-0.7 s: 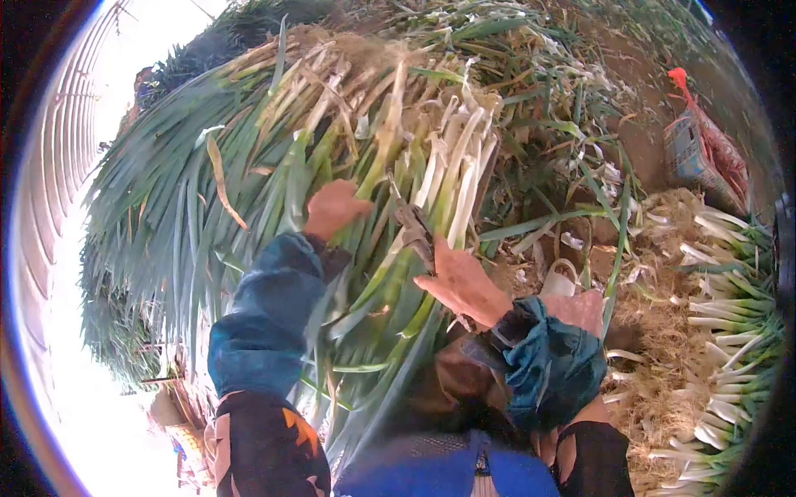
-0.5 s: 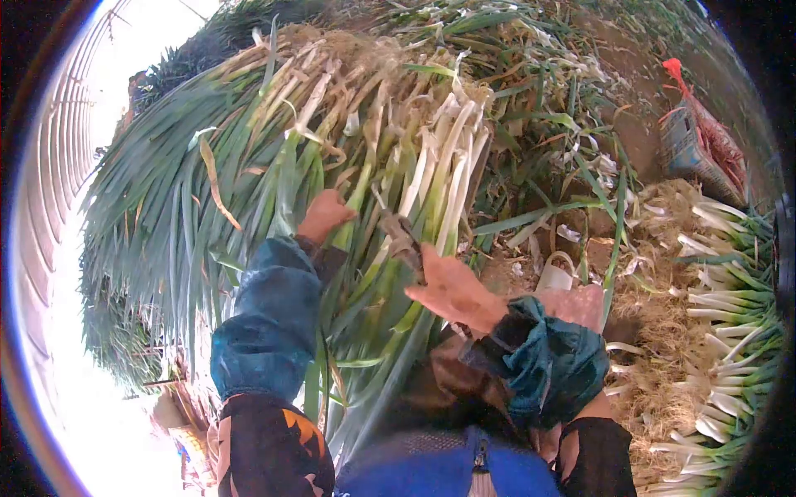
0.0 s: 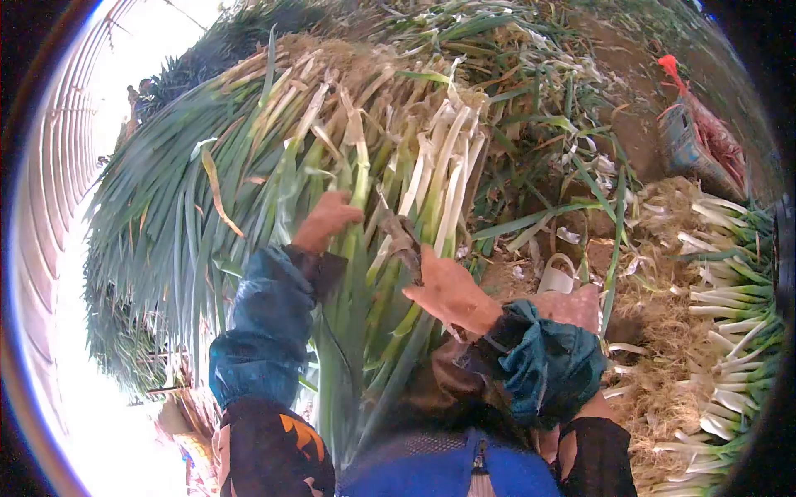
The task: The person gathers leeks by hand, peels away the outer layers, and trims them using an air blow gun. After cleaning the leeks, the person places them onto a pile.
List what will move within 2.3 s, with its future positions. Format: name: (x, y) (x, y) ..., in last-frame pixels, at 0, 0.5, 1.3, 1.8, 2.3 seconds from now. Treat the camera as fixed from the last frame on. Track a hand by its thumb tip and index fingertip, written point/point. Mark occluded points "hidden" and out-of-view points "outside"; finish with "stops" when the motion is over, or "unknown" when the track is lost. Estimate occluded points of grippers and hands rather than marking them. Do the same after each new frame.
metal air blow gun: (400, 239) (414, 230) (425, 257) (415, 240) (412, 240)
long green and white leek: (356, 216) (374, 237) (374, 244) (371, 239) (373, 251)
left hand: (348, 225)/(353, 212) (370, 247)/(374, 242) (347, 221)/(342, 219) (383, 213)/(372, 205) (377, 264)/(364, 253)
right hand: (406, 290)/(427, 269) (421, 282)/(440, 258) (438, 312)/(456, 285) (428, 290)/(444, 271) (422, 287)/(438, 269)

